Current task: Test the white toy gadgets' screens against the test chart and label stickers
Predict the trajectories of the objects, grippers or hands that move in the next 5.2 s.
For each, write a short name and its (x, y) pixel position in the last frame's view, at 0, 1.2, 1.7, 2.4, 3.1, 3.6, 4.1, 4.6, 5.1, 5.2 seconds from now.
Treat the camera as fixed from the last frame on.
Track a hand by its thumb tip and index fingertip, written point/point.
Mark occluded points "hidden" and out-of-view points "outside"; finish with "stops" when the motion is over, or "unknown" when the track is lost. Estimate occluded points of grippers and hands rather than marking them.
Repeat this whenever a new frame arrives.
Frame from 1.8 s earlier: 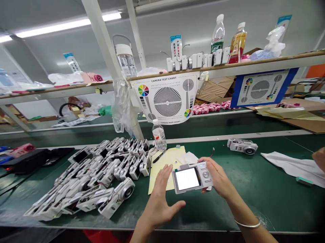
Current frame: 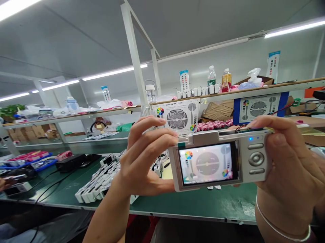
white toy camera: (219, 161) (211, 157) (207, 152) (207, 152) (205, 152) (205, 151) (204, 151) (204, 150) (193, 138) (191, 142)
left hand: (193, 177)/(182, 142) (187, 170)/(178, 140) (185, 164)/(176, 137) (187, 163)/(179, 137) (186, 163)/(177, 137) (185, 164)/(177, 138) (185, 164)/(177, 138) (184, 159)/(177, 137) (181, 147)/(178, 133) (184, 151)/(180, 138)

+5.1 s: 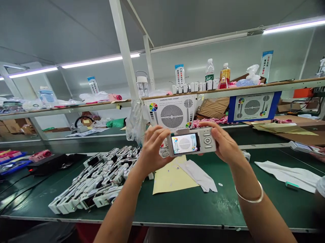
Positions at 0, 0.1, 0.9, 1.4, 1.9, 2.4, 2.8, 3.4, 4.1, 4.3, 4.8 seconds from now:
white toy camera: (192, 142) (189, 144) (192, 168) stops
left hand: (177, 152)/(174, 135) (179, 154)/(175, 140) (181, 174)/(184, 163) (182, 174)/(184, 163) stops
right hand: (211, 131)/(200, 125) (201, 141)/(195, 132) (196, 169)/(196, 162) (198, 164)/(196, 160) (197, 166)/(197, 161) stops

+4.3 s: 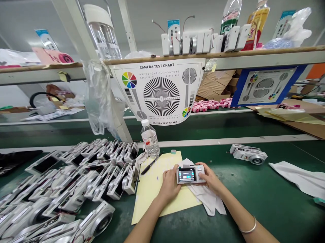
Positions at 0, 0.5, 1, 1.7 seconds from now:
white toy camera: (191, 174) (191, 175) (191, 174) (201, 168)
left hand: (178, 185)/(179, 166) (178, 186)/(179, 167) (178, 185)/(179, 166) (182, 181)/(179, 155)
right hand: (198, 174)/(197, 165) (198, 176)/(196, 165) (198, 170)/(196, 162) (234, 155)/(209, 152)

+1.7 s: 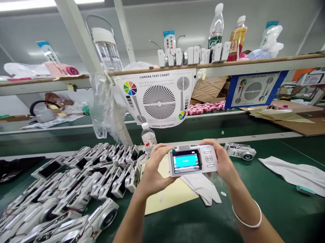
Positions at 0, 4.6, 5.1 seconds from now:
white toy camera: (193, 160) outside outside
right hand: (217, 147)/(199, 147) outside/(190, 218) outside/(211, 235)

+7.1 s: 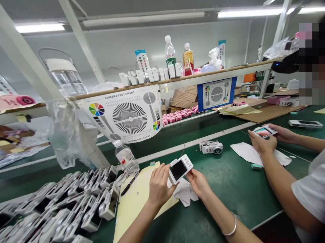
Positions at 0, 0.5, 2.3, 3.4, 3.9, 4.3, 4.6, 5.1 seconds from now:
white toy camera: (180, 169) (189, 155) (160, 142) stops
white toy camera: (212, 148) (212, 148) (200, 153) (163, 203) outside outside outside (137, 242)
small black memory card: hidden hidden hidden (194, 168) (196, 203) (199, 223) (202, 240) (172, 228)
left hand: (176, 178)/(171, 165) (182, 156)/(182, 147) (198, 158)/(206, 157) (138, 201)/(144, 191) outside/(132, 227) outside/(115, 242) outside/(109, 233) outside/(105, 237)
right hand: (189, 168)/(191, 169) (196, 156)/(198, 158) (182, 169)/(181, 166) (191, 169)/(192, 171) (196, 205)/(195, 213) unknown

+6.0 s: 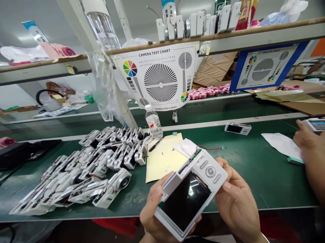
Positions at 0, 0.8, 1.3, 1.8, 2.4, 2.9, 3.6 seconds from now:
white toy camera: (190, 192) (185, 175) (193, 176) (196, 177) (191, 159) stops
small black memory card: (215, 179) (209, 174) hidden hidden hidden hidden hidden
left hand: (197, 208)/(158, 186) (180, 194)/(167, 168) (192, 196)/(174, 172) (196, 195)/(182, 169) (188, 166)/(183, 151) stops
right hand: (220, 178)/(225, 188) (207, 173)/(204, 157) (211, 168)/(210, 159) (202, 169)/(202, 152) (199, 150)/(196, 149) (197, 157)/(196, 150) (197, 157)/(196, 151)

